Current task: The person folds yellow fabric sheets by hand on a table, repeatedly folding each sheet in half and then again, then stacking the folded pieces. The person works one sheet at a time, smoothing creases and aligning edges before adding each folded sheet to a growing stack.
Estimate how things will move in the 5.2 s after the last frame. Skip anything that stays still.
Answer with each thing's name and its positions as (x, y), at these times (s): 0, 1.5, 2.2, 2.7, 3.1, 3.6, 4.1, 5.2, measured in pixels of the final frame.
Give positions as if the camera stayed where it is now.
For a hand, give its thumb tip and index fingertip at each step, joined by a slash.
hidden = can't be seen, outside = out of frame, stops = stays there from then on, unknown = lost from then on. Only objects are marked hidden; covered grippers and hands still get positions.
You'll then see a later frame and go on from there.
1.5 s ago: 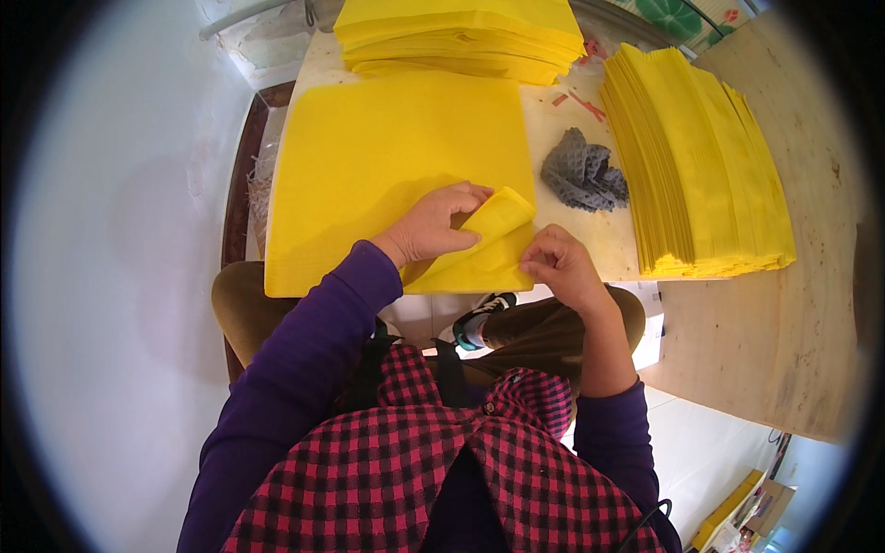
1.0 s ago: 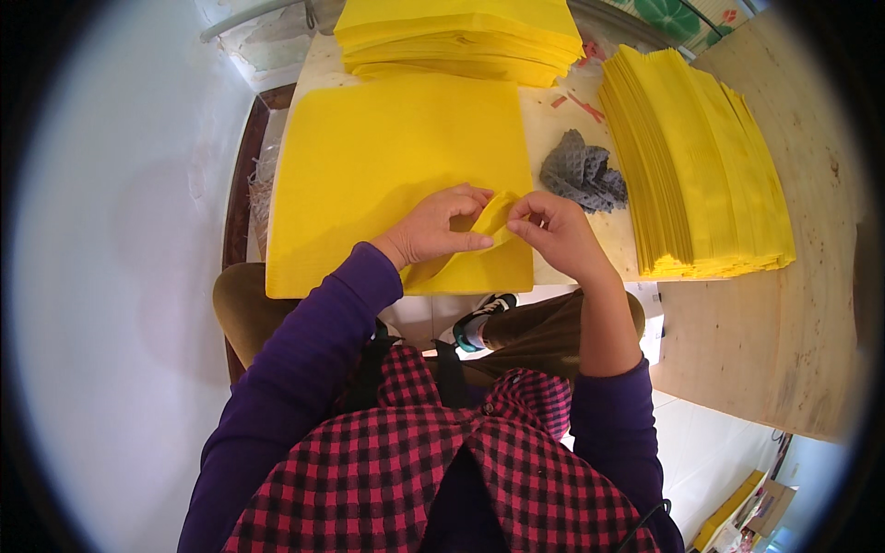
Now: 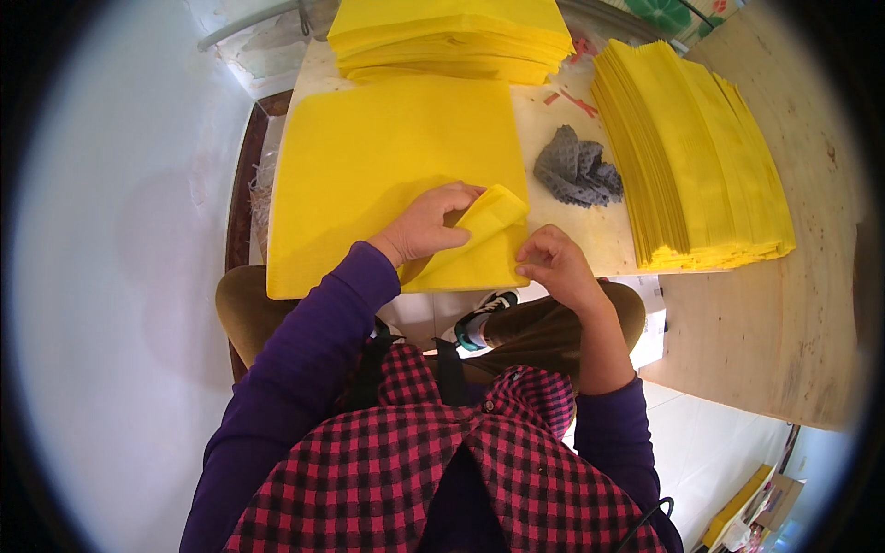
left hand: (466, 235)/(482, 211) (471, 236)/(475, 223) (478, 251)/(487, 233) (419, 282)/(430, 238) (314, 286)/(309, 245) (290, 266)/(295, 253) (292, 237)/(292, 229) (286, 211)/(290, 197)
right hand: (524, 272)/(526, 259) (526, 244)/(528, 230) (520, 249)/(513, 223) (519, 254)/(516, 233) (523, 257)/(520, 238) (532, 241)/(529, 232) (534, 226)/(532, 222) (524, 196)/(520, 188)

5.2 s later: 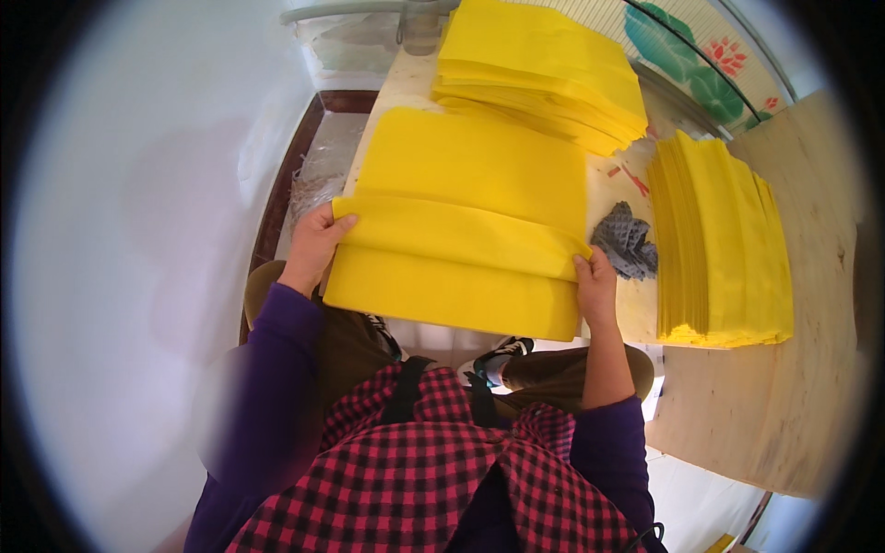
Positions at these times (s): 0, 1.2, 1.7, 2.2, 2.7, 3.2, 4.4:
left hand: (354, 219)/(359, 205) (355, 219)/(361, 196) (352, 217)/(359, 199) (354, 220)/(361, 205) (366, 231)/(369, 212) stops
right hand: (576, 257)/(573, 250) (631, 256)/(626, 253) outside outside (502, 274)/(510, 243) (476, 265)/(485, 232) (469, 265)/(480, 222)

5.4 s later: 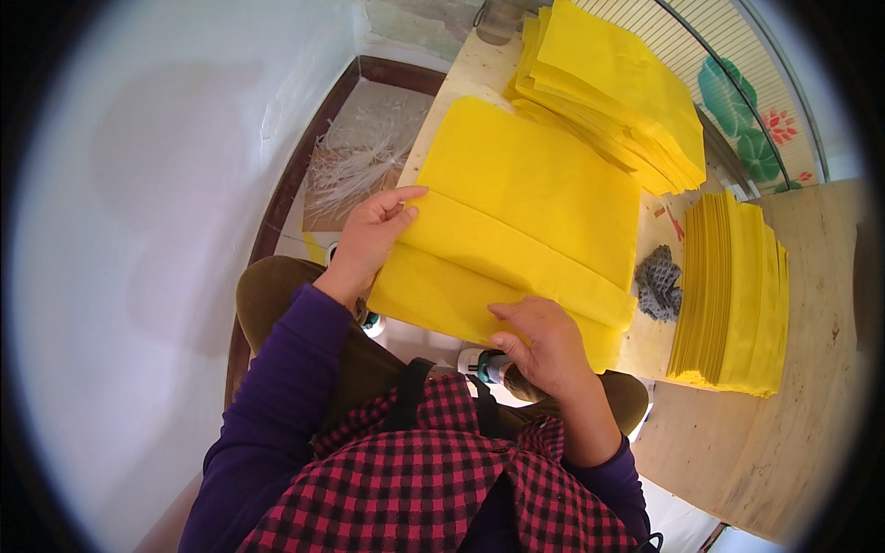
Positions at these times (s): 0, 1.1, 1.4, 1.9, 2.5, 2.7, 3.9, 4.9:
left hand: (415, 210)/(427, 192) (419, 214)/(422, 189) (422, 233)/(421, 186) (407, 257)/(413, 183) (401, 253)/(406, 243) (407, 224)/(413, 219) (419, 189)/(397, 199) (416, 186)/(397, 196)
right hand: (491, 341)/(499, 310) (513, 353)/(518, 319) (573, 329)/(599, 284) (601, 331)/(651, 283) (612, 322)/(614, 312) (621, 298)/(618, 295) (617, 283)/(614, 276) (623, 277)/(620, 279)

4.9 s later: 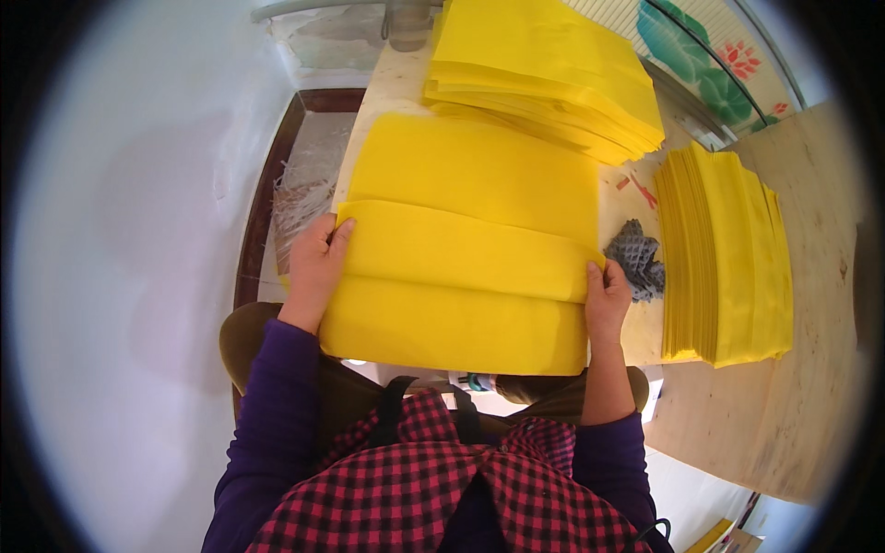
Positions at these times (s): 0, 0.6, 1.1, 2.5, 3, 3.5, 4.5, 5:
left hand: (350, 222)/(336, 235) (353, 234)/(335, 244) (353, 233)/(336, 240) (357, 237)/(338, 237) (332, 227)/(324, 215) (532, 294)/(518, 245) (396, 260)/(364, 213) (371, 257)/(347, 217)
right hand: (591, 263)/(590, 265) (589, 262)/(589, 265) (589, 263)/(590, 267) (434, 277)/(470, 223) (524, 273)/(567, 237) (524, 270)/(566, 235) (492, 306)/(534, 259) (578, 315)/(576, 299)

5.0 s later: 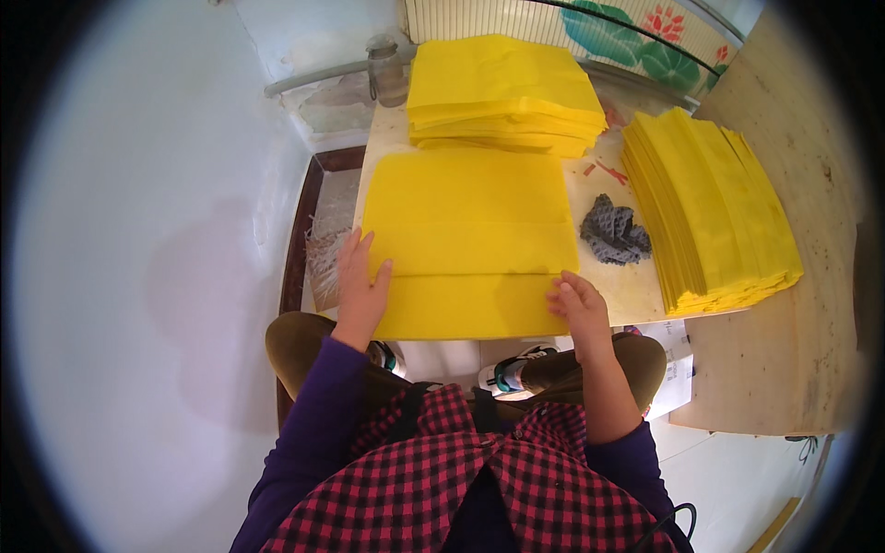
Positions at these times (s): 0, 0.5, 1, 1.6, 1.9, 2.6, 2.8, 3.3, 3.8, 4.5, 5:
left hand: (387, 262)/(365, 235) (360, 273)/(375, 272) (359, 258)/(366, 255) (343, 278)/(357, 276) (340, 278)/(353, 274) (347, 283)/(355, 274) (349, 282)/(357, 272) (352, 281)/(357, 272) (352, 282)/(359, 272) (362, 212)/(364, 205) (358, 204)/(367, 203)
right hand: (567, 283)/(567, 275) (586, 260)/(571, 271) (582, 252)/(578, 260) (583, 277)/(575, 280) (598, 285)/(593, 272) (592, 299)/(589, 282) (574, 314)/(550, 315) (590, 287)/(569, 287) (578, 289)/(575, 283) (572, 214)/(569, 216) (571, 206)/(570, 201)

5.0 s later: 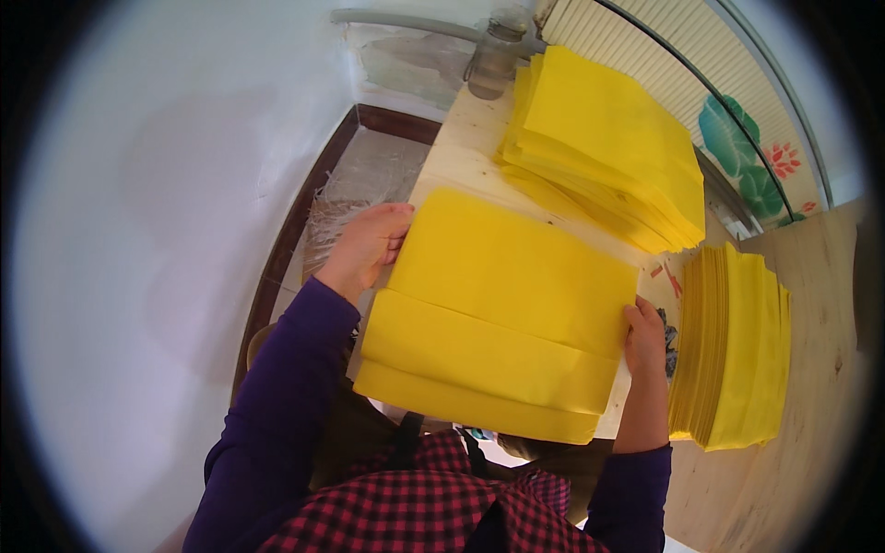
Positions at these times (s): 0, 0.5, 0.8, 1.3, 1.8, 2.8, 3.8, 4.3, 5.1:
left hand: (408, 212)/(417, 211) (429, 225)/(427, 214) (426, 234)/(426, 205) (424, 236)/(428, 221) (418, 237)/(420, 235) (403, 257)/(411, 257) (394, 263)/(401, 266) (394, 258)/(401, 262) (528, 302)/(538, 261)
right hand: (628, 304)/(625, 294) (625, 302)/(623, 294) (622, 308)/(622, 299) (625, 308)/(628, 296) (628, 313)/(631, 309) (617, 335)/(620, 333) (626, 341)/(620, 343) (624, 338)/(621, 336) (605, 333)/(609, 328)

